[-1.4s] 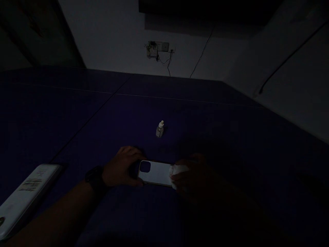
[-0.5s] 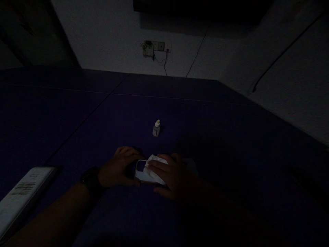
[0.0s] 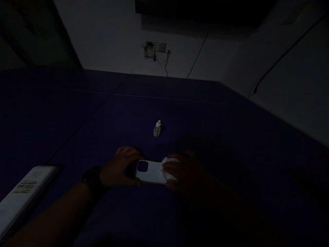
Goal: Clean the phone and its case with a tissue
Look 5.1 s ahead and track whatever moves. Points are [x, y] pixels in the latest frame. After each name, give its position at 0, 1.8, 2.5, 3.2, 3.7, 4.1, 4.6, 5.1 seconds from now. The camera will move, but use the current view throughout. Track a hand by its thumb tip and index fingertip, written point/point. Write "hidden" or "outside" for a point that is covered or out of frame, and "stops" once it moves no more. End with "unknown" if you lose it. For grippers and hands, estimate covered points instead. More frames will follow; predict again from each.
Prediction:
white tissue: [170, 168] hidden [158, 168] [174, 176] [168, 169] [157, 168] [167, 169] [171, 171]

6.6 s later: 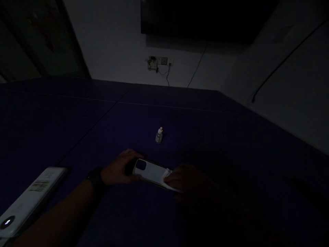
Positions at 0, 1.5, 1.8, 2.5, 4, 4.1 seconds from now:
clear phone case: [154, 175] hidden [143, 186] [141, 193] stops
white tissue: [169, 178] [151, 167] [152, 171] [153, 172] [151, 191] [150, 195]
right hand: [172, 196]/[164, 186] [149, 176]/[146, 174] [151, 178]/[149, 177] [153, 180]/[149, 178] [151, 196]/[152, 196] [150, 198]/[152, 198]

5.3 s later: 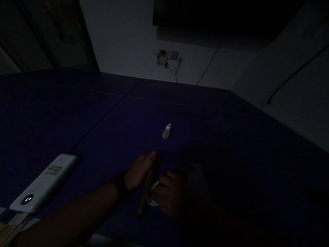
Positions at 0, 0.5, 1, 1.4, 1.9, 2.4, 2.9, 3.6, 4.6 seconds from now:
clear phone case: [148, 187] [149, 186] [147, 183] [154, 180] [154, 168] [151, 169] stops
white tissue: [153, 195] [151, 207] [152, 207] [171, 211] [174, 176] [161, 170] [157, 180] stops
left hand: [162, 163]/[162, 159] [163, 161]/[163, 158] [163, 162]/[164, 160] [138, 142]/[152, 145] [161, 197]/[161, 156] [155, 198]/[161, 154] [155, 199]/[161, 156] stops
right hand: [152, 201]/[153, 201] [150, 210]/[152, 210] [149, 220]/[153, 212] [156, 215]/[157, 211] [169, 174]/[170, 176] [161, 173]/[162, 175] [158, 181]/[158, 183] [158, 181]/[159, 183] [158, 184]/[158, 185]

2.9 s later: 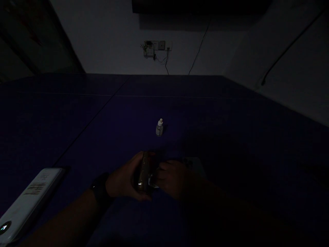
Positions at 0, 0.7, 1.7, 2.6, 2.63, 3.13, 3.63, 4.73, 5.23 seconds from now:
clear phone case: [144, 173] [145, 172] [146, 173] [146, 173] [146, 173] [148, 173] [148, 173] [153, 186] [151, 187]
white tissue: [154, 180] [154, 180] [154, 178] [155, 178] [155, 179] [156, 185] [157, 183] [163, 176] [161, 171]
right hand: [155, 182]/[156, 184] [155, 181]/[156, 184] [156, 185]/[156, 186] [156, 185]/[155, 187] [156, 187]/[155, 189] [156, 185]/[156, 189] [158, 182]/[157, 186] [157, 175]/[158, 175] [157, 177]/[157, 176]

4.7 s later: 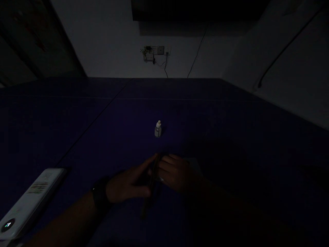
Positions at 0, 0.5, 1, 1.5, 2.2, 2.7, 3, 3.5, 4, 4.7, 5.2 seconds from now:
white tissue: [161, 176] [159, 171] [162, 166] [162, 162] [160, 169] [162, 161] [160, 169] [155, 189] [159, 171] [155, 202] [155, 187]
right hand: [155, 175]/[156, 175] [155, 177]/[155, 176] [162, 169]/[159, 168] [159, 167]/[161, 170] [158, 174]/[157, 175] [159, 168]/[157, 171] [157, 176]/[156, 178] [154, 189]/[155, 190] [156, 178]/[156, 180] [153, 199]/[154, 202] [153, 193]/[153, 195]

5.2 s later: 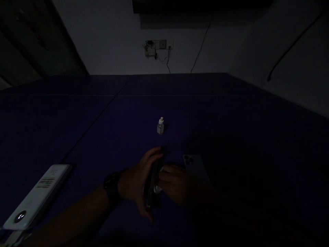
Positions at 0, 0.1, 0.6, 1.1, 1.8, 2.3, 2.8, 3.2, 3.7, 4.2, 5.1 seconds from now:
clear phone case: [152, 183] [152, 183] [152, 184] [151, 185] [157, 168] [151, 166] [151, 167] [151, 167] [150, 168] [152, 169] [149, 162]
white tissue: [158, 184] [158, 187] [158, 191] [157, 205] [173, 191] [163, 166] [162, 174] [164, 162] [161, 173] [161, 188] [165, 190]
left hand: [146, 233]/[163, 157] [145, 234]/[163, 158] [147, 233]/[164, 158] [147, 233]/[162, 156] [162, 195]/[162, 155] [160, 199]/[160, 159] [160, 198]/[159, 161] [160, 199]/[159, 161] [160, 198]/[160, 162] [159, 201]/[160, 162] [155, 186]/[148, 142]
right hand: [157, 189]/[157, 191] [157, 191]/[158, 194] [155, 199]/[155, 200] [154, 206]/[155, 207] [159, 189]/[158, 184] [161, 168]/[162, 170] [160, 176]/[158, 176] [160, 173]/[160, 175] [162, 175]/[160, 177] [157, 187]/[155, 188] [157, 201]/[153, 192]

